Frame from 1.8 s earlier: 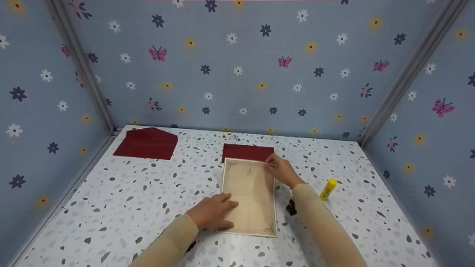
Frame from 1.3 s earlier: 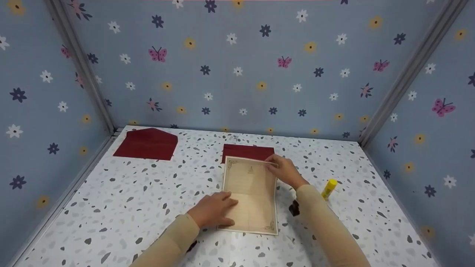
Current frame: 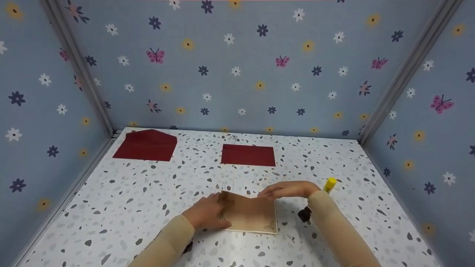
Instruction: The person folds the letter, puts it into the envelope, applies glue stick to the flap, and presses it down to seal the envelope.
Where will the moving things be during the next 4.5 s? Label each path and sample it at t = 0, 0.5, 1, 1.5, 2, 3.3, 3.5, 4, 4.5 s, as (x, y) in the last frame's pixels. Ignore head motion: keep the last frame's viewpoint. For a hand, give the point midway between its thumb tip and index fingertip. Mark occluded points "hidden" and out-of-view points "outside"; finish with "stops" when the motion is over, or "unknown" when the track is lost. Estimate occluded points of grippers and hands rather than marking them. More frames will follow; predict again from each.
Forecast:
left hand: (225, 209) (220, 208) (217, 190) (235, 202) (238, 202) (219, 200) (220, 200) (236, 198) (242, 196)
right hand: (258, 193) (262, 205) (262, 206) (262, 204) (251, 198) (264, 205) stops

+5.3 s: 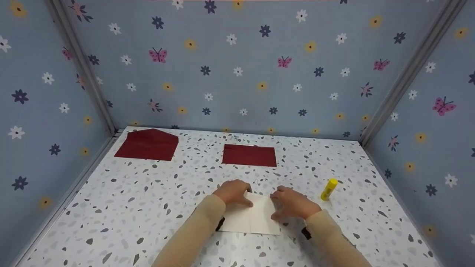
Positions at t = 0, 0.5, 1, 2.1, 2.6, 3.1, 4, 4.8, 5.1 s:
cream letter paper: (249, 214) (248, 212) (245, 198) (248, 184) (250, 184) (251, 188) (253, 196) (249, 203) (249, 207)
left hand: (246, 196) (242, 196) (235, 182) (232, 178) (230, 179) (229, 179) (233, 180) (240, 183) (243, 186)
right hand: (265, 205) (263, 193) (265, 182) (259, 183) (261, 181) (261, 181) (262, 181) (256, 184) (249, 186)

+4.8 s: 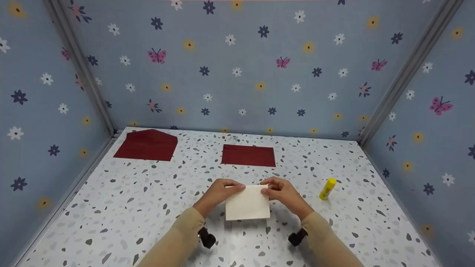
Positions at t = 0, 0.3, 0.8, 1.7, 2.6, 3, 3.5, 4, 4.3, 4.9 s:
cream letter paper: (248, 202) (248, 207) (246, 205) (250, 202) (251, 205) (253, 203) (257, 203) stops
left hand: (239, 183) (243, 186) (237, 184) (235, 183) (238, 183) (209, 173) (174, 162) stops
right hand: (255, 184) (248, 185) (252, 188) (258, 185) (250, 192) (254, 191) (257, 191) (257, 190) stops

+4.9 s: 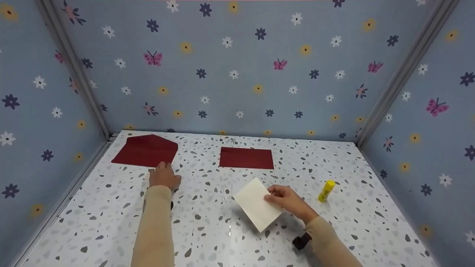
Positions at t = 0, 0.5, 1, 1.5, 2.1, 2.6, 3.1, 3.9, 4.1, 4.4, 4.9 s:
cream letter paper: (258, 204) (260, 205) (264, 204) (265, 203) (267, 203) (268, 202) (269, 199) (267, 192) (265, 192) (261, 191) (264, 195)
red envelope with pointed flap: (148, 152) (150, 156) (158, 165) (179, 175) (182, 177) (182, 177) (202, 190) (236, 202) (242, 203) (245, 203) (246, 203)
left hand: (169, 166) (171, 173) (180, 180) (196, 197) (192, 186) (173, 184) (188, 190) (221, 196) (227, 196) (231, 196) (230, 191)
right hand: (259, 192) (261, 193) (264, 192) (265, 192) (267, 191) (269, 190) (270, 188) (269, 183) (266, 181) (264, 182) (267, 185)

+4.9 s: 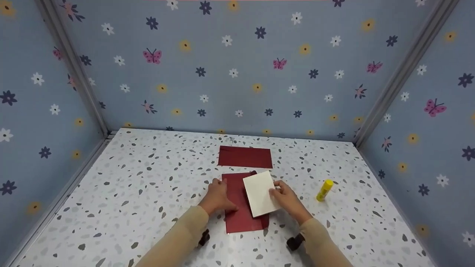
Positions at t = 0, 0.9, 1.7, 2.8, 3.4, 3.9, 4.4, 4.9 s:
cream letter paper: (262, 194) (263, 197) (270, 186) (268, 183) stops
red envelope with pointed flap: (244, 202) (244, 199) (244, 193) (248, 184) stops
left hand: (228, 189) (226, 186) (233, 190) (236, 180) (239, 179) (239, 179) (239, 181) (235, 176)

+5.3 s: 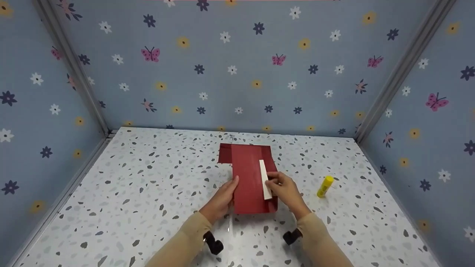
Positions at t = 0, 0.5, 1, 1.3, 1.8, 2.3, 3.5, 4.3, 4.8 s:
red envelope with pointed flap: (253, 179) (253, 180) (254, 182) (253, 182) (247, 179) (242, 170) (250, 182) (247, 189) (246, 189)
left hand: (238, 174) (237, 175) (238, 176) (239, 177) (236, 175) (232, 169) (212, 169) (211, 187) (212, 194)
right hand: (260, 175) (260, 178) (258, 178) (258, 179) (259, 176) (259, 179) (273, 180) (271, 183) (269, 183)

